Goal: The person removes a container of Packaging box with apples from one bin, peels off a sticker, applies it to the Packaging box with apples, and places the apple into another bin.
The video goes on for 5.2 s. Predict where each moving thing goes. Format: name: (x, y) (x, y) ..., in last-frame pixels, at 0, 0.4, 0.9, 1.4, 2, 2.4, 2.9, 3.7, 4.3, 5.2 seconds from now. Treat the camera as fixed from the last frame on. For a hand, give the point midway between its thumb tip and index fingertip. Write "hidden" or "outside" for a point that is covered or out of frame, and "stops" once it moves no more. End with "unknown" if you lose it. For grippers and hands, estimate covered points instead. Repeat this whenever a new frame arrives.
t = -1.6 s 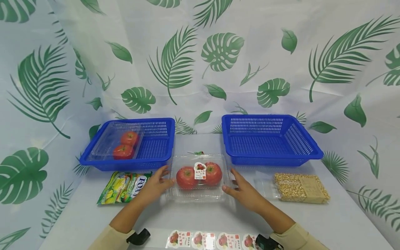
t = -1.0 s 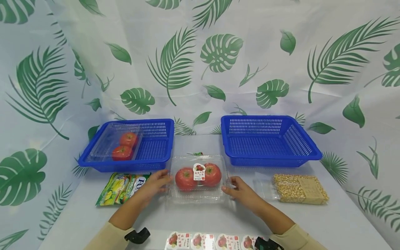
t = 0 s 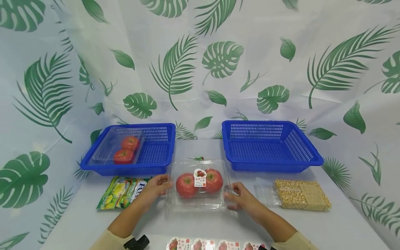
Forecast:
clear plastic box of two apples: (199, 185) (199, 186) (201, 189) (201, 198) (200, 203) (200, 201) (200, 201) (206, 188) (218, 180) (255, 148)
left hand: (178, 179) (178, 180) (176, 179) (177, 177) (183, 184) (184, 187) (185, 191) (191, 190) (200, 185) (230, 164)
right hand: (233, 190) (234, 190) (239, 189) (240, 186) (237, 184) (235, 171) (237, 171) (233, 179) (242, 170) (280, 140)

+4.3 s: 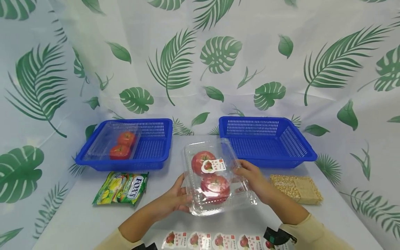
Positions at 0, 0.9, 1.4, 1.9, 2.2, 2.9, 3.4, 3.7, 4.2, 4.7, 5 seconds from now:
clear plastic box of two apples: (216, 176) (252, 145) (265, 135) (277, 129) (278, 130) (276, 138) stops
left hand: (198, 180) (226, 160) (233, 148) (232, 148) (232, 149) (233, 149) (232, 149) (233, 149) (233, 150) (218, 154) (192, 153)
right hand: (239, 166) (277, 137) (290, 128) (297, 125) (298, 125) (297, 128) (301, 129) (302, 135) (300, 132) (269, 130) (245, 136)

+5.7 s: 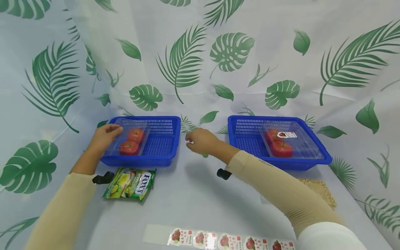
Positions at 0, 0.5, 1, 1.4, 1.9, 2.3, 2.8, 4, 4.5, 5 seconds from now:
clear plastic box of two apples: (127, 138) (125, 138) (127, 138) (129, 138) (130, 139) (130, 137) (132, 132) (150, 166) (165, 175) (180, 184)
left hand: (129, 127) (118, 129) (119, 128) (124, 130) (123, 129) (124, 130) (127, 124) (132, 143) (149, 156) (159, 165)
right hand: (193, 143) (164, 142) (158, 142) (148, 145) (146, 143) (144, 145) (152, 130) (184, 153) (200, 156) (218, 157)

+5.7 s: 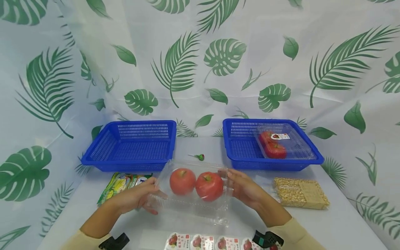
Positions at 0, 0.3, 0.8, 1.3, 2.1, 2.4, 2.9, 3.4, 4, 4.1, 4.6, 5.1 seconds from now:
clear plastic box of two apples: (193, 192) (199, 190) (204, 188) (201, 187) (200, 187) (200, 182) stops
strip of apple stickers: (213, 242) (213, 242) (213, 242) (213, 242) (213, 242) (213, 242) (213, 242) (213, 242) (220, 238) (222, 236) (219, 221) (215, 212)
apple label sticker: (177, 241) (177, 241) (177, 241) (177, 241) (177, 241) (177, 241) (177, 241) (177, 241) (188, 235) (190, 232) (200, 218) (196, 213)
left hand: (165, 187) (173, 193) (181, 195) (179, 193) (178, 205) (179, 206) (178, 218) (183, 240) (192, 232) (195, 228) (207, 214) (202, 205)
right hand: (228, 172) (232, 170) (234, 169) (231, 168) (235, 172) (235, 172) (234, 172) (236, 169) (234, 169) (232, 172) (214, 202) (214, 216)

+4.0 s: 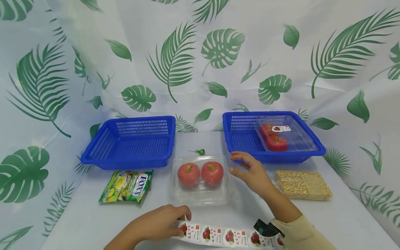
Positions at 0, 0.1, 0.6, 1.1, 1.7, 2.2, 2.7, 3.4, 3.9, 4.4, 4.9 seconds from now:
strip of apple stickers: (222, 235) (223, 234) (220, 221) (216, 215) (212, 230) (213, 231) (209, 232) (213, 225) stops
apple label sticker: (190, 231) (192, 228) (201, 213) (197, 208) (189, 229) (192, 232) (197, 229) (200, 220) (202, 220) (196, 220) (184, 220)
left hand: (194, 228) (197, 224) (209, 210) (203, 201) (195, 225) (196, 226) (201, 230) (205, 213) (207, 225) (201, 221) (188, 217)
right hand: (235, 164) (233, 167) (215, 197) (216, 211) (214, 225) (218, 225) (210, 224) (214, 217) (211, 221) (209, 220) (212, 218)

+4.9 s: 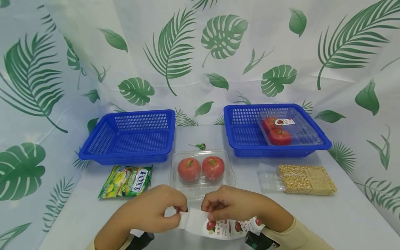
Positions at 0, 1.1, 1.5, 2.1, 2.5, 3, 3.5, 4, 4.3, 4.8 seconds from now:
strip of apple stickers: (216, 227) (205, 233) (216, 229) stops
apple label sticker: (183, 219) (193, 192) (192, 180) (197, 178) (199, 179) (202, 183) (203, 180) (205, 175) (204, 171) (201, 169)
left hand: (188, 216) (191, 190) (189, 178) (197, 186) (200, 189) (209, 197) (198, 180) (182, 169) (185, 168) (186, 168)
right hand: (213, 217) (205, 226) (199, 219) (210, 175) (209, 177) (211, 176) (215, 172) (214, 166) (212, 163) (209, 161)

